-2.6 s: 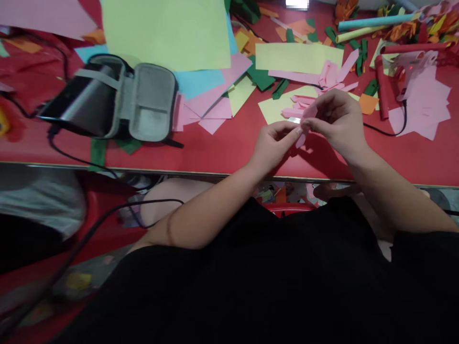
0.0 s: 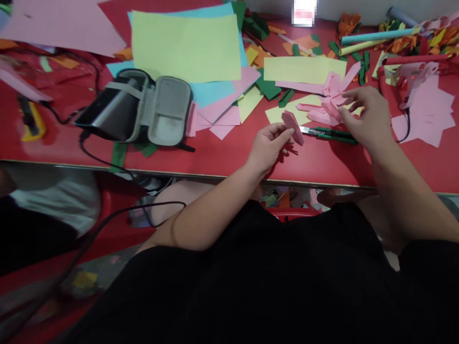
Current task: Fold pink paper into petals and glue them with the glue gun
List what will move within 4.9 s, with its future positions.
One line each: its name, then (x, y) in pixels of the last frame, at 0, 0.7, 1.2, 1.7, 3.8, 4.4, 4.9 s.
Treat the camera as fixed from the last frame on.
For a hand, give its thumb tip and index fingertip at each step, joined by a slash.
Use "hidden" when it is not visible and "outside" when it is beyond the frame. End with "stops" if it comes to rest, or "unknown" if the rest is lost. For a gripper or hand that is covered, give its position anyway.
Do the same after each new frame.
pink hot glue gun: (415, 75) (415, 75) (419, 78) (414, 68) (329, 128) (332, 128) (396, 89)
left hand: (296, 127)/(291, 132) (302, 127)/(291, 138) (294, 124)/(285, 126) (296, 131)/(296, 135) (298, 134)/(302, 132) (298, 134)/(302, 130) (297, 133)/(299, 133)
right hand: (328, 111)/(340, 102) (293, 134)/(302, 134) (395, 85)/(421, 90) (316, 135)/(313, 109) (321, 145)/(307, 131) (328, 141)/(314, 136) (382, 106)/(372, 99)

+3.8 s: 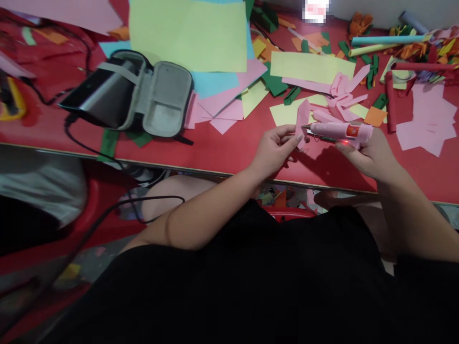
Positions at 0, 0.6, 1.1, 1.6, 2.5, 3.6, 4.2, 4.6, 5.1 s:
pink hot glue gun: (343, 133) (346, 133) (406, 97) (430, 84) (424, 85) stops
folded pink paper petal stack: (302, 122) (302, 123) (301, 123) (303, 127) (304, 129) (309, 125) (313, 130) (313, 132) (308, 136)
folded pink paper petal: hidden hidden hidden (327, 117) (324, 117) (316, 119) hidden hidden hidden
left hand: (303, 135)/(307, 133) (303, 135)/(306, 131) (302, 134)/(303, 134) (308, 138)/(302, 139) (307, 139)/(303, 138) (311, 142)/(311, 141) (311, 146)/(311, 148) (309, 139)/(306, 140) (303, 137)/(300, 142)
right hand: (327, 148)/(313, 133) (334, 144)/(319, 138) (388, 113)/(379, 105) (414, 98)/(405, 102) (324, 123)/(326, 117) (304, 134)/(317, 131) (301, 134)/(312, 130) (303, 136)/(316, 131) (299, 139)/(311, 128)

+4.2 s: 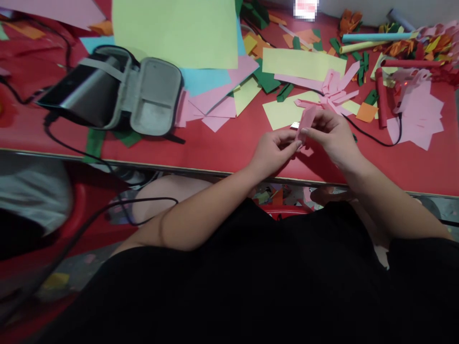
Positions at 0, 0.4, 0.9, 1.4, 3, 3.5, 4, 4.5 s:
pink hot glue gun: (410, 79) (410, 79) (410, 79) (410, 79) hidden hidden (323, 130) (324, 130)
folded pink paper petal stack: (306, 125) (306, 127) (301, 132) (292, 128) (272, 109) stops
left hand: (304, 142)/(305, 144) (302, 135)/(300, 136) (297, 133)/(294, 139) (286, 123)/(284, 130) (294, 128)/(293, 133) (296, 123)/(294, 137) (299, 126)/(300, 136) (298, 130)/(301, 134)
right hand: (294, 130)/(305, 126) (296, 132)/(310, 127) (293, 135)/(304, 124) (306, 130)/(315, 123) unknown

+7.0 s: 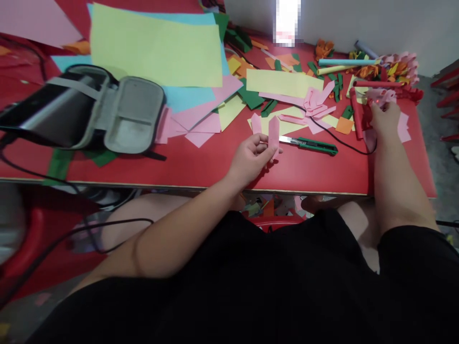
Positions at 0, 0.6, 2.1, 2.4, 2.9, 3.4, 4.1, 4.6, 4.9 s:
pink hot glue gun: (401, 92) (379, 98) stops
folded pink paper petal stack: (273, 136) (277, 136) (280, 137) (281, 137) (282, 140) (281, 141) (278, 142) (279, 141) (282, 145)
folded pink paper petal: (293, 119) (292, 120) (278, 132) hidden hidden hidden hidden hidden hidden
left hand: (280, 147)/(272, 147) (283, 147)/(275, 149) (284, 146)/(285, 150) (285, 147)/(285, 149) (286, 150)/(286, 154) (280, 145)/(280, 149) (279, 144)/(276, 150) (278, 143)/(273, 150) (281, 148)/(278, 152)

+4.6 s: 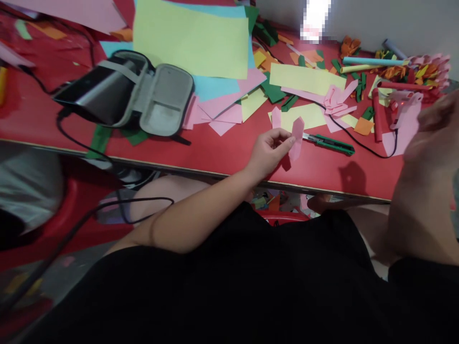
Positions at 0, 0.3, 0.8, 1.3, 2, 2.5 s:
pink hot glue gun: (404, 100) (404, 100) (404, 100) (404, 100) (404, 100) (421, 94)
folded pink paper petal: hidden hidden hidden (338, 114) (316, 134) (316, 134)
left hand: (296, 139)/(290, 145) (299, 144)/(295, 148) (296, 143)/(291, 148) (295, 146)/(293, 145) (293, 148)/(287, 139) (299, 147)/(292, 144)
right hand: (341, 105)/(340, 77) (301, 152)/(301, 140) (344, 125)/(353, 133) (343, 122)/(338, 113) (414, 99)/(414, 103) (406, 92)/(399, 108)

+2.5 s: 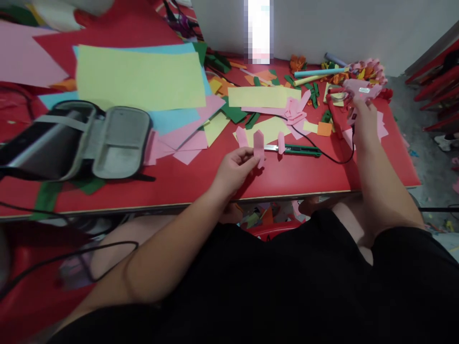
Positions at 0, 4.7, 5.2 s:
pink hot glue gun: (361, 92) (356, 98) (348, 102)
right hand: (352, 92)/(352, 105) (353, 108)/(355, 100) (278, 144)/(278, 131)

